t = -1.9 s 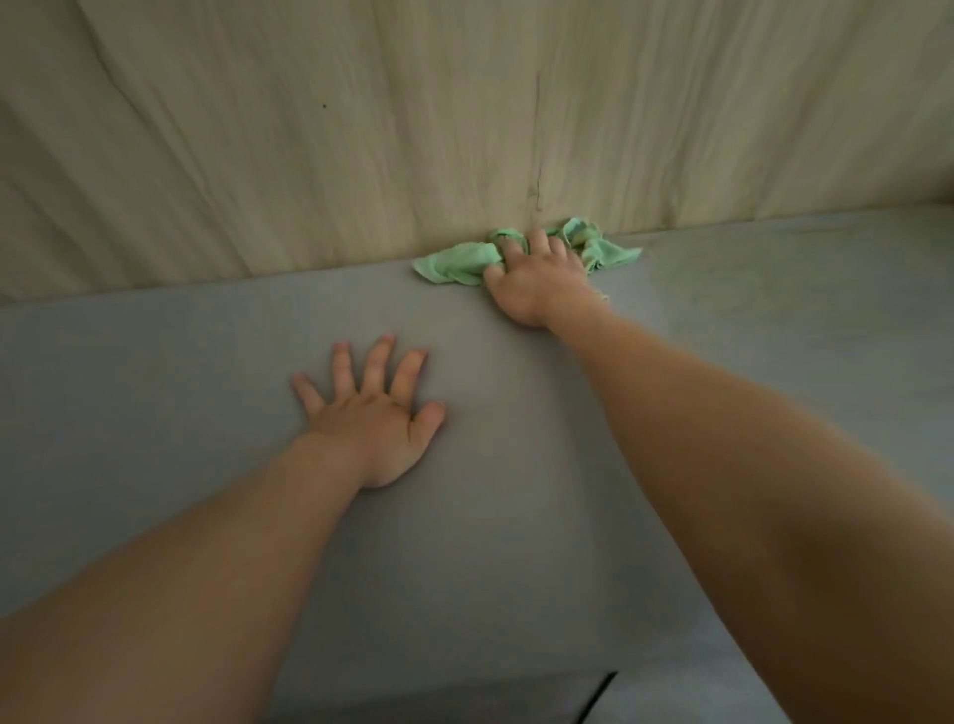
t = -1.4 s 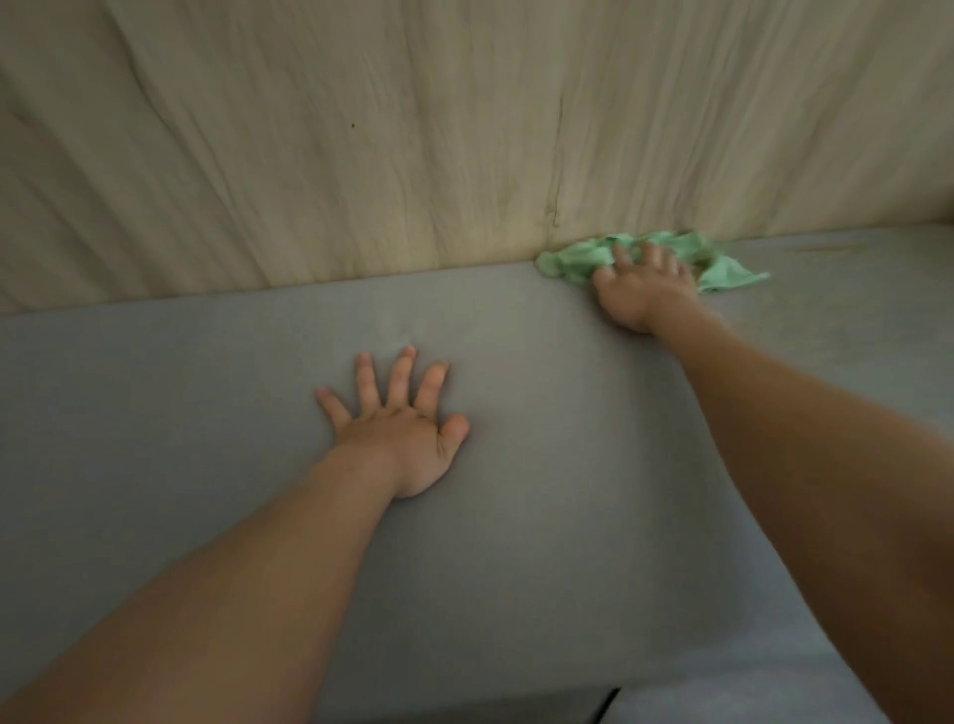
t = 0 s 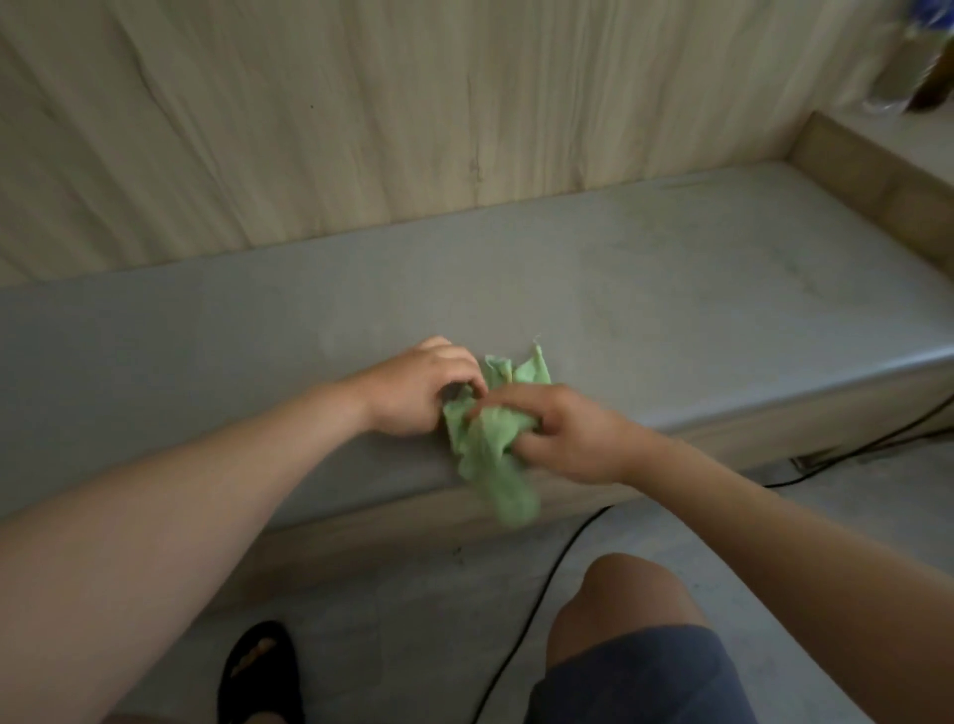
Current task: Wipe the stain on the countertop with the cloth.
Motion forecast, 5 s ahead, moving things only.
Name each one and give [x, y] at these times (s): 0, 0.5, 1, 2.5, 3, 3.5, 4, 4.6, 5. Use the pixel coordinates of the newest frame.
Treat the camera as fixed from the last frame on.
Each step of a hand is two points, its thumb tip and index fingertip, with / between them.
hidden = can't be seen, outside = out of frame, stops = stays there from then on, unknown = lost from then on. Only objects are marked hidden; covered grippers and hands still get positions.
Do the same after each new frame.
green cloth: [496, 430] [538, 332] [515, 409] [542, 236] [634, 205] [548, 281] [746, 345] [705, 281] [711, 290]
left hand: [445, 406]/[482, 398] [495, 301]/[502, 300] [436, 323]/[424, 340] [490, 295]/[463, 244] [488, 304]/[460, 252] [499, 292]/[467, 249] [637, 284]/[610, 275] stops
right hand: [511, 433]/[473, 414] [615, 282]/[591, 289] [495, 398]/[544, 345] [516, 218]/[549, 196] [610, 184]/[655, 180] [503, 275]/[524, 238] [723, 323]/[749, 289] [661, 264]/[678, 234] [669, 270]/[673, 242]

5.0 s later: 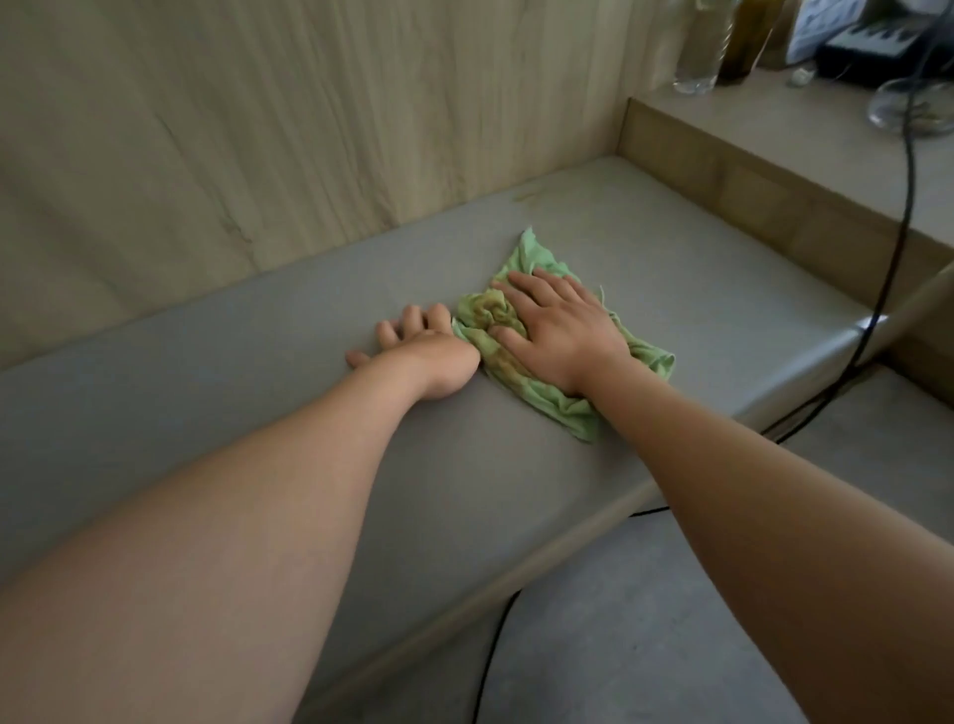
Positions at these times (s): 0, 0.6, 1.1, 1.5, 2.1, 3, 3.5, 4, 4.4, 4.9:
green cloth: [552, 336] [554, 365] [774, 335] [768, 311] [715, 279] [601, 187] [528, 213] [571, 195] [597, 192] [640, 213]
left hand: [465, 347]/[438, 328] [464, 309]/[446, 295] [561, 299]/[536, 286] [550, 287]/[521, 280] [519, 273]/[484, 273] stops
right hand: [493, 324]/[499, 281] [508, 360]/[520, 313] [780, 307]/[783, 277] [752, 265]/[767, 233] [695, 243]/[701, 207] [591, 172]/[606, 148] [517, 208]/[517, 196] [541, 199]/[550, 173] [582, 183]/[593, 160] [629, 214]/[629, 180]

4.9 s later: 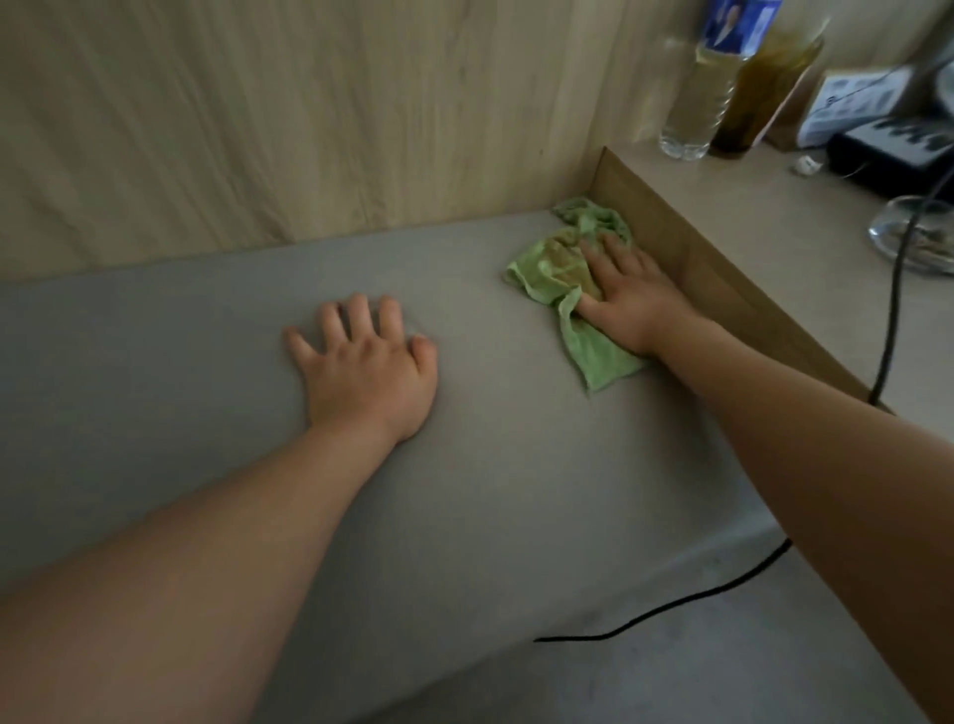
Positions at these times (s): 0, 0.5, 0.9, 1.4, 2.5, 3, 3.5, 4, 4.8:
green cloth: [584, 287] [351, 281] [499, 276] [50, 548] [54, 568] [553, 472] [403, 367] outside [11, 354]
left hand: [413, 338]/[381, 321] [151, 356]/[124, 345] [108, 379]/[71, 377] outside outside [305, 414]/[311, 411] [112, 409]/[119, 409] outside outside
right hand: [564, 287]/[583, 242] [293, 297]/[323, 239] [459, 277]/[502, 243] outside outside [527, 496]/[522, 402] [324, 377]/[376, 303] outside outside/[14, 301]

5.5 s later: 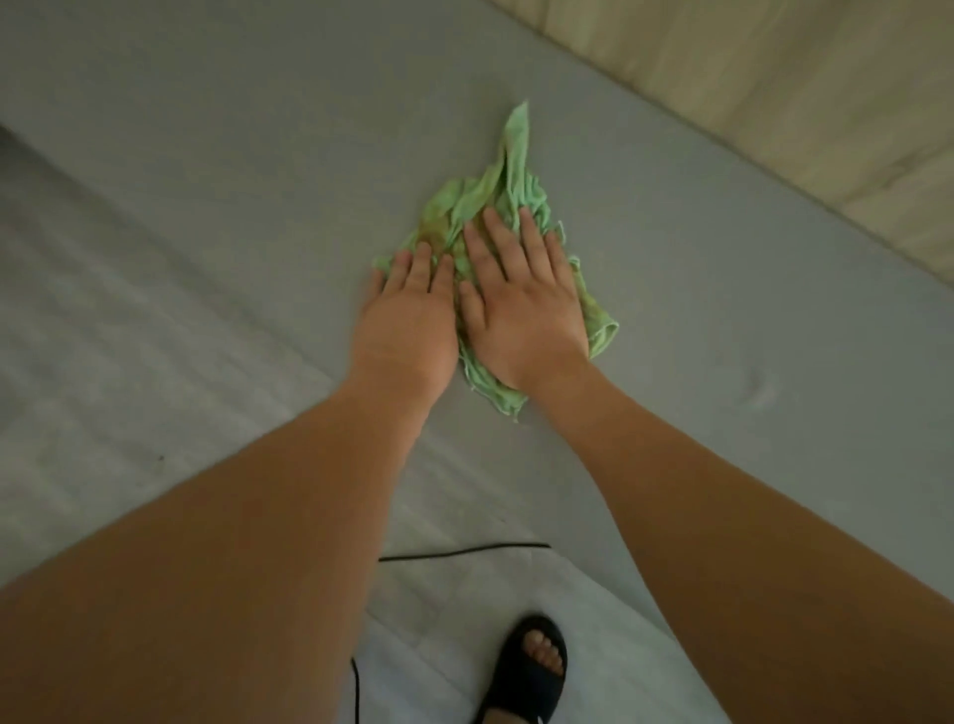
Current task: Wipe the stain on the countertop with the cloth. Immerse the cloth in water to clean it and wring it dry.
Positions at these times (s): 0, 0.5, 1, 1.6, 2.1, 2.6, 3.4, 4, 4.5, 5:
green cloth: [492, 276] [515, 352] [414, 383] [440, 129] [399, 216] [188, 692] hidden hidden hidden hidden
left hand: [443, 296]/[437, 247] [481, 388]/[456, 322] [375, 402]/[370, 348] [423, 367]/[321, 286] [413, 370]/[325, 290] outside unknown
right hand: [470, 282]/[478, 226] [496, 358]/[532, 288] [452, 364]/[438, 318] [415, 153]/[429, 94] [402, 241]/[390, 196] [155, 657]/[129, 638] unknown

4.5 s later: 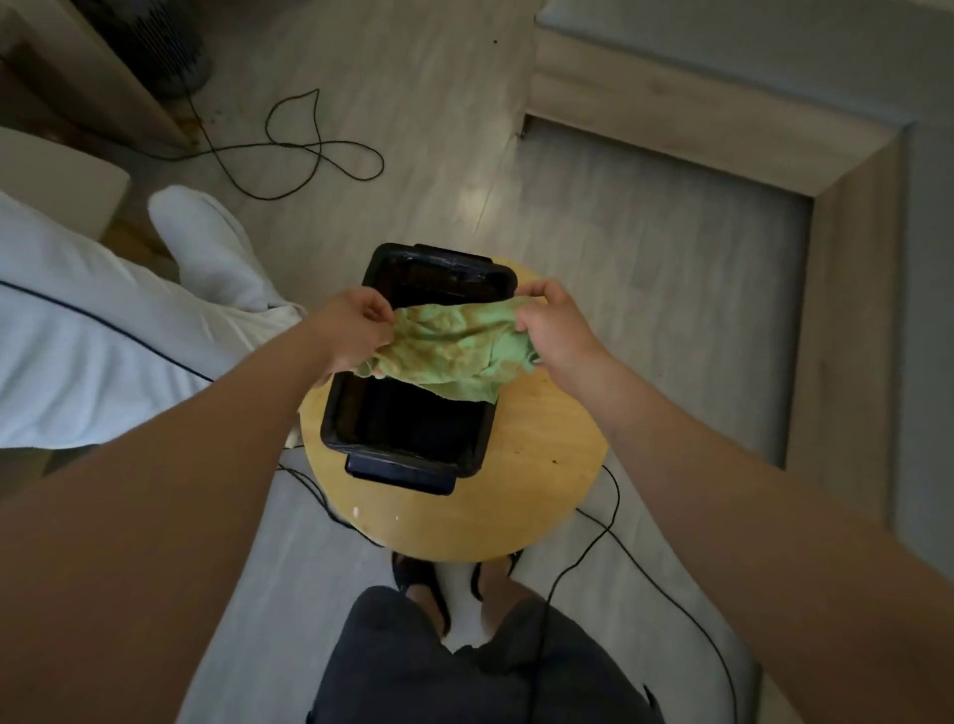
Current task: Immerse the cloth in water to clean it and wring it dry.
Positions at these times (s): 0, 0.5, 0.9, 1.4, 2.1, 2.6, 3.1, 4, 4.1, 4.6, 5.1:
green cloth: [452, 348] [423, 361] [420, 365] [421, 365] [406, 355] [415, 354] [414, 357] [426, 358] [422, 348] [423, 345] [401, 349]
left hand: [387, 336]/[392, 330] [402, 343]/[417, 353] [399, 343]/[406, 361] [414, 314]/[434, 343] [424, 341]/[437, 351] [405, 335]/[426, 349] [415, 345]/[431, 347] [415, 346]/[433, 347] [402, 329]/[422, 344] [411, 346]/[430, 351] [400, 332]/[425, 348]
right hand: [519, 321]/[512, 299] [453, 344]/[449, 319] [437, 357]/[445, 349] [432, 320]/[430, 351] [413, 318]/[409, 352] [424, 336]/[428, 361] [424, 323]/[428, 353] [447, 314]/[452, 338] [442, 318]/[459, 333] [412, 327]/[414, 365] [407, 331]/[397, 355]

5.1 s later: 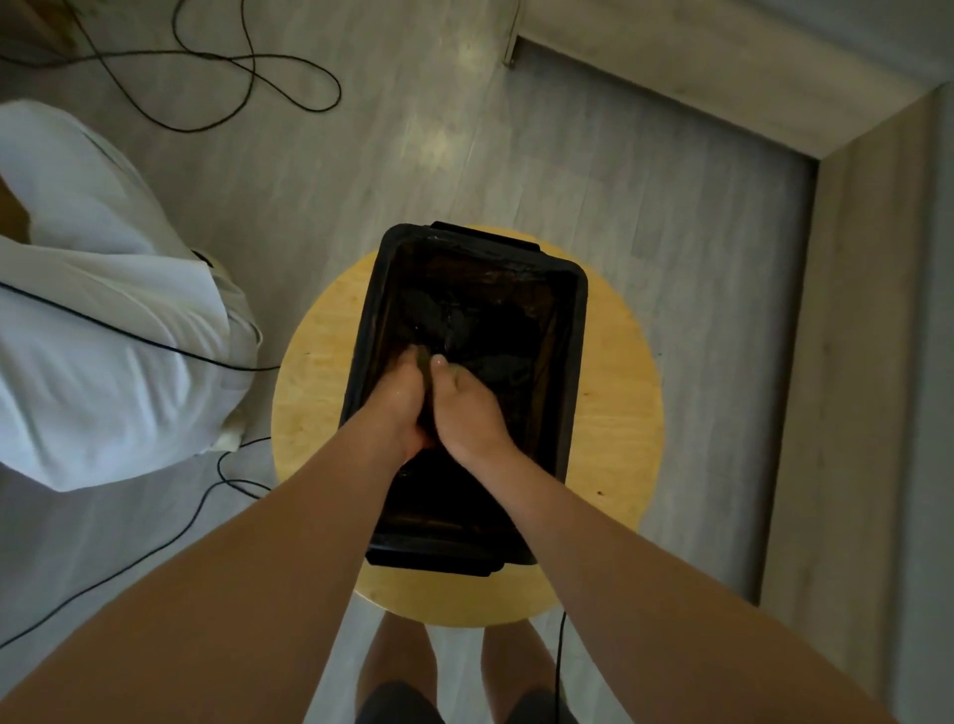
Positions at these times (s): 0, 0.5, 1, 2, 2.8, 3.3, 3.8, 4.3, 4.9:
green cloth: [423, 376] [453, 387] [465, 403] [561, 340] [544, 353] [534, 345] [531, 333] [535, 363] [527, 342]
left hand: [422, 352]/[455, 373] [431, 366]/[456, 377] [446, 358]/[473, 384] [609, 244]/[623, 330] [511, 403]/[506, 380] [515, 327]/[516, 304] [514, 393]/[516, 373] [513, 380]/[490, 385] [497, 372]/[470, 361]
right hand: [436, 356]/[416, 384] [482, 322]/[490, 344] [464, 343]/[467, 398] [592, 278]/[573, 301] [546, 359]/[564, 344] [528, 398]/[549, 391] [549, 401]/[559, 268] [555, 356]/[565, 367] [522, 393]/[527, 341]

